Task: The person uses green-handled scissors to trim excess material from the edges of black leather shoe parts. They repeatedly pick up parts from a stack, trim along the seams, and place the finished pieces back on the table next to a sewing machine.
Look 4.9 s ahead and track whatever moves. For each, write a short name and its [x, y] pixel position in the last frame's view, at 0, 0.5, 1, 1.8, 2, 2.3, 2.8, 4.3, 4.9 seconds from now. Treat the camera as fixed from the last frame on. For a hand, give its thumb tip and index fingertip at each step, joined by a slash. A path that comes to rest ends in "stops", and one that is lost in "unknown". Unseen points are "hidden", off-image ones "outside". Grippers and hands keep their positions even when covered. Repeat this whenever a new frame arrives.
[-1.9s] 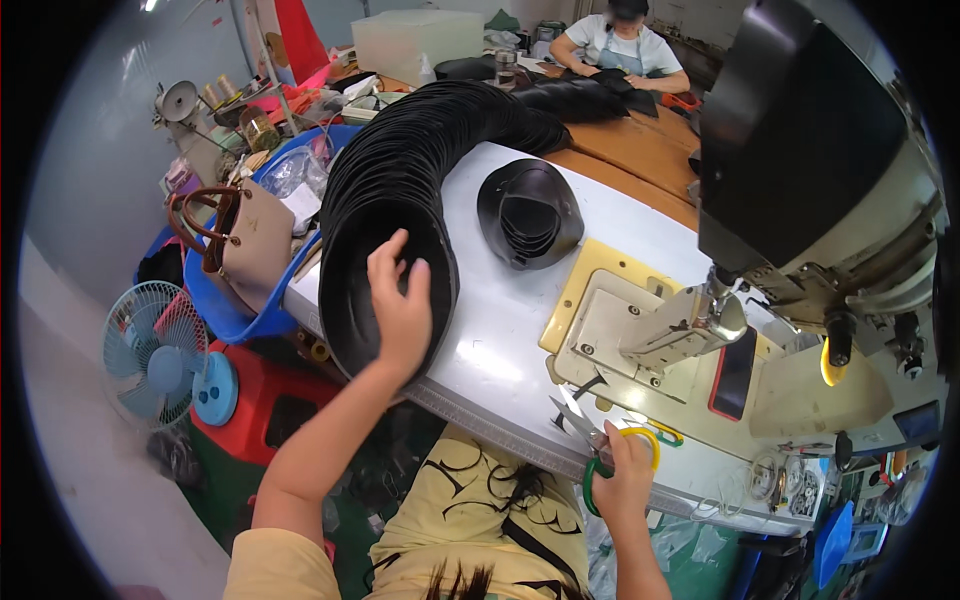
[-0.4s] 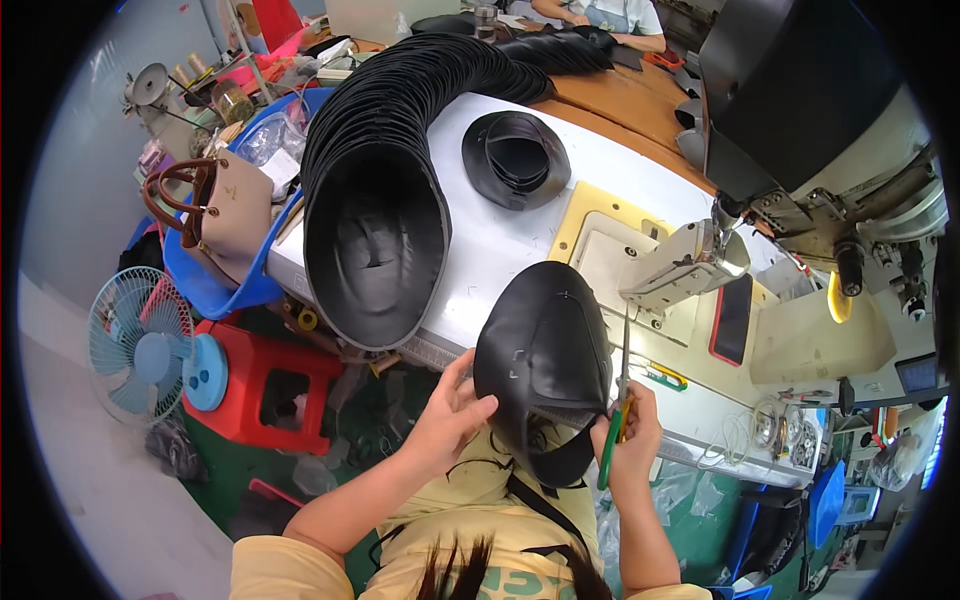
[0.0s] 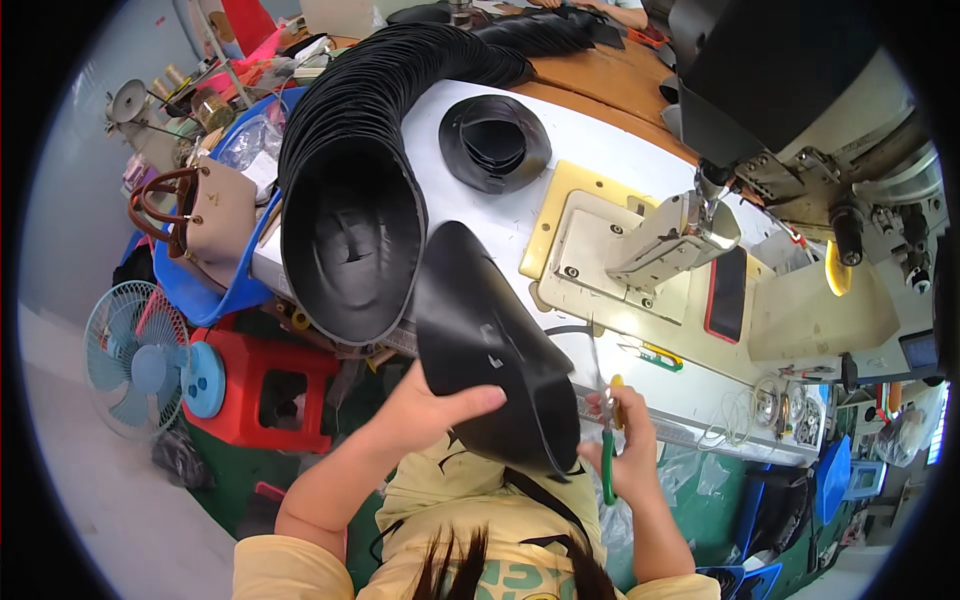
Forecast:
green and yellow handled scissors: [609, 420] [602, 450] [610, 456] [616, 455] [617, 451] [617, 448] [613, 446] [602, 432] [606, 438]
black leather shoe upper: [492, 352] [511, 337] [530, 346] [532, 353] [539, 351] [541, 350] [534, 358] [554, 399] [550, 409]
left hand: [501, 401]/[503, 348] [521, 382]/[523, 339] [552, 372]/[550, 340] [562, 399]/[567, 366] [563, 411]/[571, 380] [561, 416]/[574, 387] [505, 393]/[499, 351] [547, 389]/[541, 374] [561, 386]/[543, 373]
right hand: [575, 442]/[604, 394] [574, 482]/[591, 431] [589, 481]/[587, 435] [595, 483]/[591, 438] [595, 483]/[591, 433] [605, 481]/[587, 443] [590, 482]/[597, 441] [576, 466]/[580, 393] [584, 471]/[579, 407]

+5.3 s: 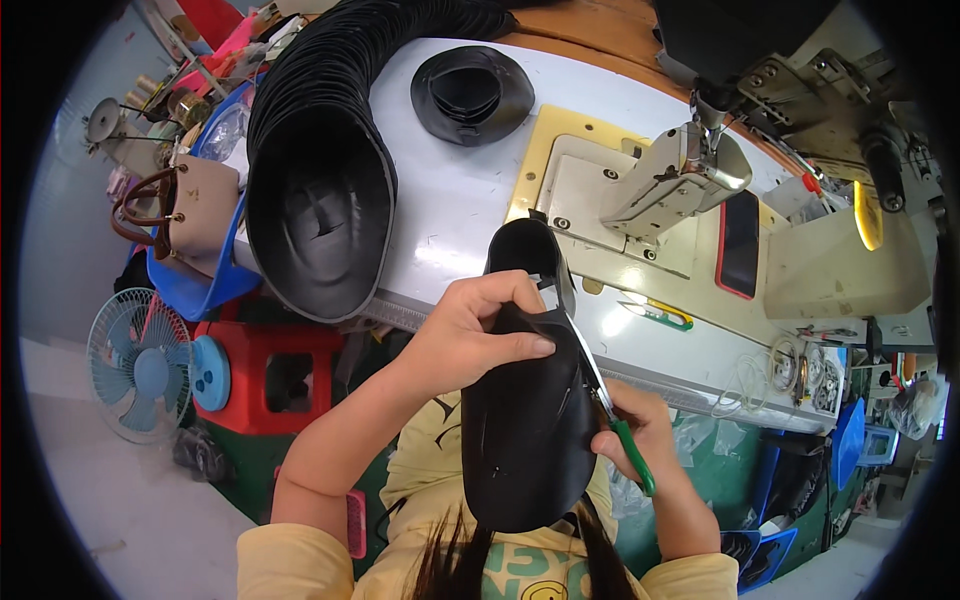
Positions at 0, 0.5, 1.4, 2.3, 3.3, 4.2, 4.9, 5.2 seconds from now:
green and yellow handled scissors: [612, 415] [618, 417] [619, 423] [628, 427] [613, 433] [604, 429] [590, 444] [586, 434]
black leather shoe upper: [528, 387] [526, 386] [498, 377] [483, 353] [475, 356] [474, 347] [474, 357] [465, 349]
left hand: [551, 352]/[530, 333] [544, 356]/[535, 334] [537, 359]/[535, 336] [427, 377]/[431, 327] [420, 389]/[425, 339] [400, 405]/[427, 358] [430, 346]/[443, 309] [431, 342]/[445, 309]
right hand: [580, 452]/[580, 382] [586, 461]/[593, 382] [600, 467]/[600, 404] [604, 458]/[599, 409] [600, 464]/[586, 426] [586, 466]/[576, 426] [566, 483]/[555, 431] [562, 473]/[562, 426]

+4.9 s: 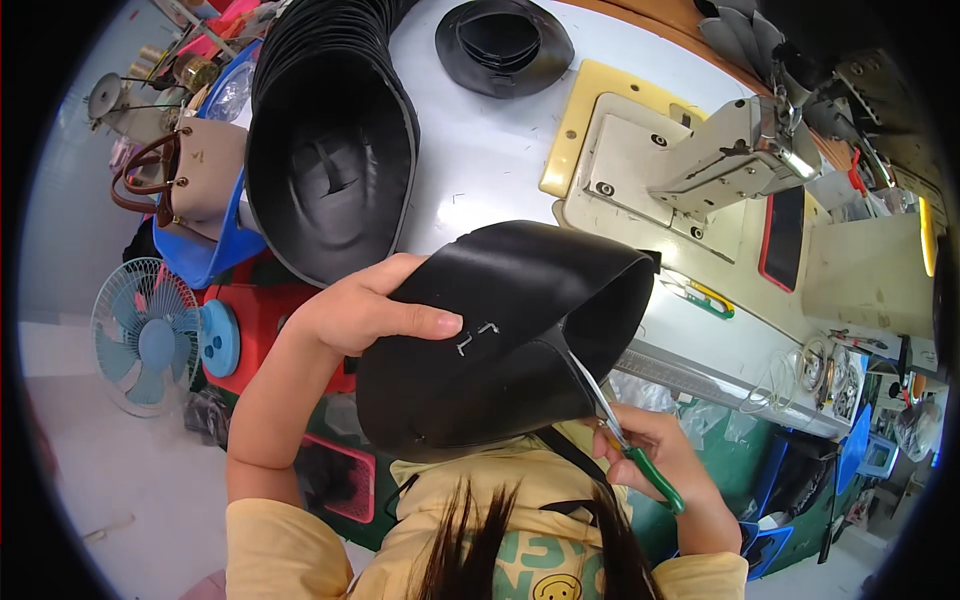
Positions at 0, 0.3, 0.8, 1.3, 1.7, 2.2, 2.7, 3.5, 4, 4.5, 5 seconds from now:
green and yellow handled scissors: [621, 438] [618, 426] [620, 429] [626, 434] [632, 445] [639, 445] [628, 447] [686, 446] [618, 381] [628, 392] [640, 401]
black leather shoe upper: [502, 337] [493, 329] [492, 327] [506, 330] [510, 347] [477, 374] [478, 379] [474, 273] [520, 276] [532, 291] [539, 309]
left hand: [452, 325]/[467, 280] [454, 322]/[470, 280] [459, 317]/[480, 270] [470, 345]/[502, 290] [484, 341]/[521, 294] [495, 351]/[533, 320] [515, 368]/[555, 351] [412, 299]/[444, 248] [516, 334]/[525, 285] [553, 338]/[559, 293] [569, 343]/[583, 303]
right hand: [593, 480]/[584, 420] [589, 469]/[592, 415] [594, 466]/[588, 418] [603, 480]/[601, 425] [630, 489]/[598, 447] [619, 495]/[623, 430] [612, 495]/[618, 436] [644, 490]/[660, 409] [578, 414]/[608, 339] [580, 428]/[612, 354] [597, 444]/[611, 370]

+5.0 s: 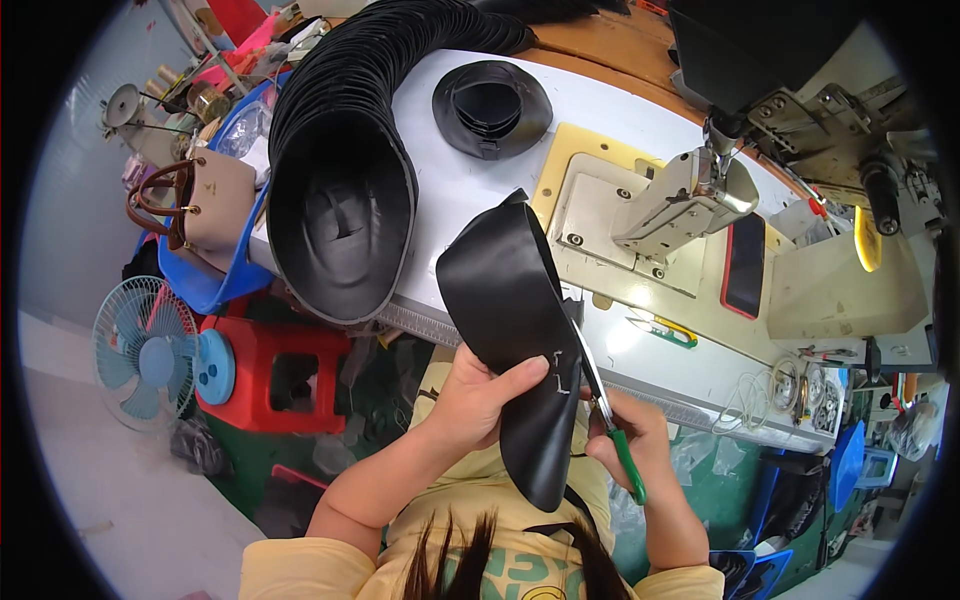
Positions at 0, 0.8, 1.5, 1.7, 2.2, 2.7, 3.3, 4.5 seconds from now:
green and yellow handled scissors: [607, 418] [606, 411] [673, 381] [675, 380] [602, 360] [616, 363] [606, 357] [601, 339]
black leather shoe upper: [518, 342] [527, 338] [543, 390] [513, 385] [344, 263] [330, 227] stops
black leather shoe upper: [492, 109] [492, 109] [492, 109] [492, 109] [492, 109] [492, 109] [492, 109] [546, 317]
left hand: [540, 364]/[552, 332] [546, 380]/[555, 343] [495, 350]/[534, 333] [414, 387]/[471, 358] [414, 212]/[367, 178] [398, 143]/[337, 135] [492, 197]/[492, 153] [526, 426]/[534, 410]
right hand: [570, 455]/[581, 394] [560, 442]/[602, 382] [625, 400]/[658, 347] [628, 394]/[661, 347] [589, 375]/[612, 336] [603, 372]/[621, 340] [593, 365]/[611, 333] [594, 372]/[613, 328]

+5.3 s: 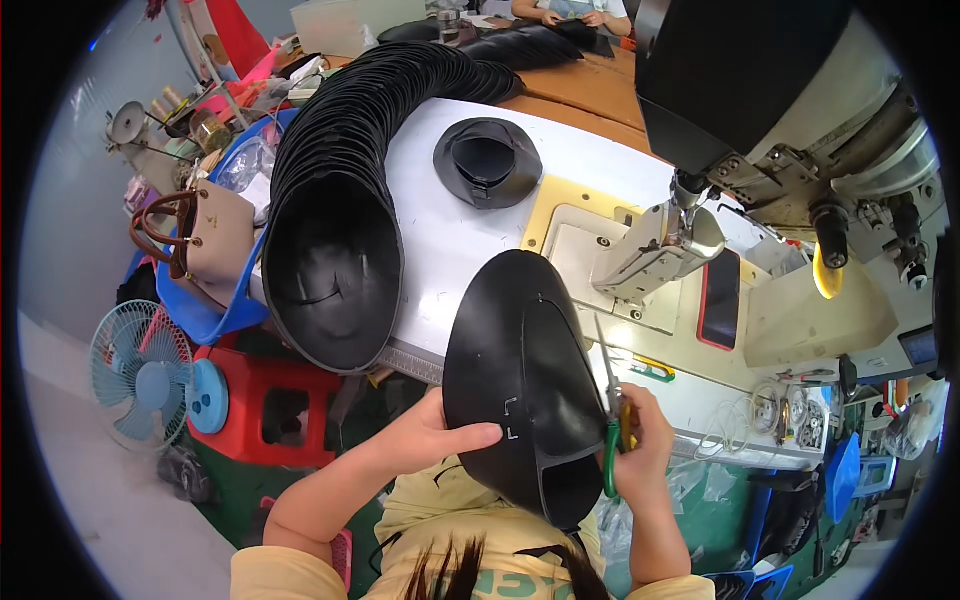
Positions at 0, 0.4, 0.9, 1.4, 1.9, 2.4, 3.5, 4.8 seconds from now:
green and yellow handled scissors: [615, 408] [604, 462] [596, 472] [607, 471] [595, 474] [600, 475] [596, 470] [666, 458]
black leather shoe upper: [522, 382] [491, 359] [503, 358] [505, 356] [507, 353] [512, 355] [505, 360] [436, 376]
left hand: [491, 420]/[512, 396] [483, 395]/[489, 352] [512, 403]/[517, 366] unknown
right hand: [600, 431]/[620, 388] [570, 503]/[598, 437] [576, 505]/[584, 455] [589, 507]/[595, 456] [572, 503]/[578, 457] [573, 503]/[577, 460] [571, 502]/[568, 461] [636, 472]/[639, 422]

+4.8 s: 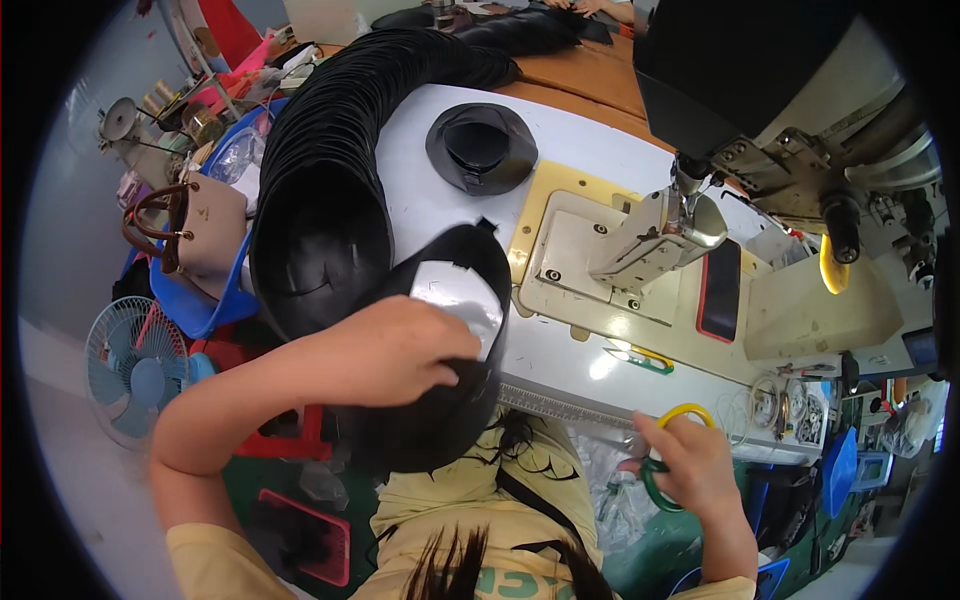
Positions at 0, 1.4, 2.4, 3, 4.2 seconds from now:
green and yellow handled scissors: [665, 453] [589, 442] [600, 448] [600, 452] [586, 444]
black leather shoe upper: [427, 367] [521, 423] [507, 424] [503, 428] [492, 394]
left hand: [449, 377]/[465, 357] [529, 383]/[522, 371] [527, 393]/[519, 379] [532, 396]/[525, 381] [423, 371]/[412, 355]
right hand: [633, 467]/[637, 416] [562, 479]/[561, 412] [570, 484]/[578, 421] [583, 486]/[569, 436] [567, 473]/[564, 438]

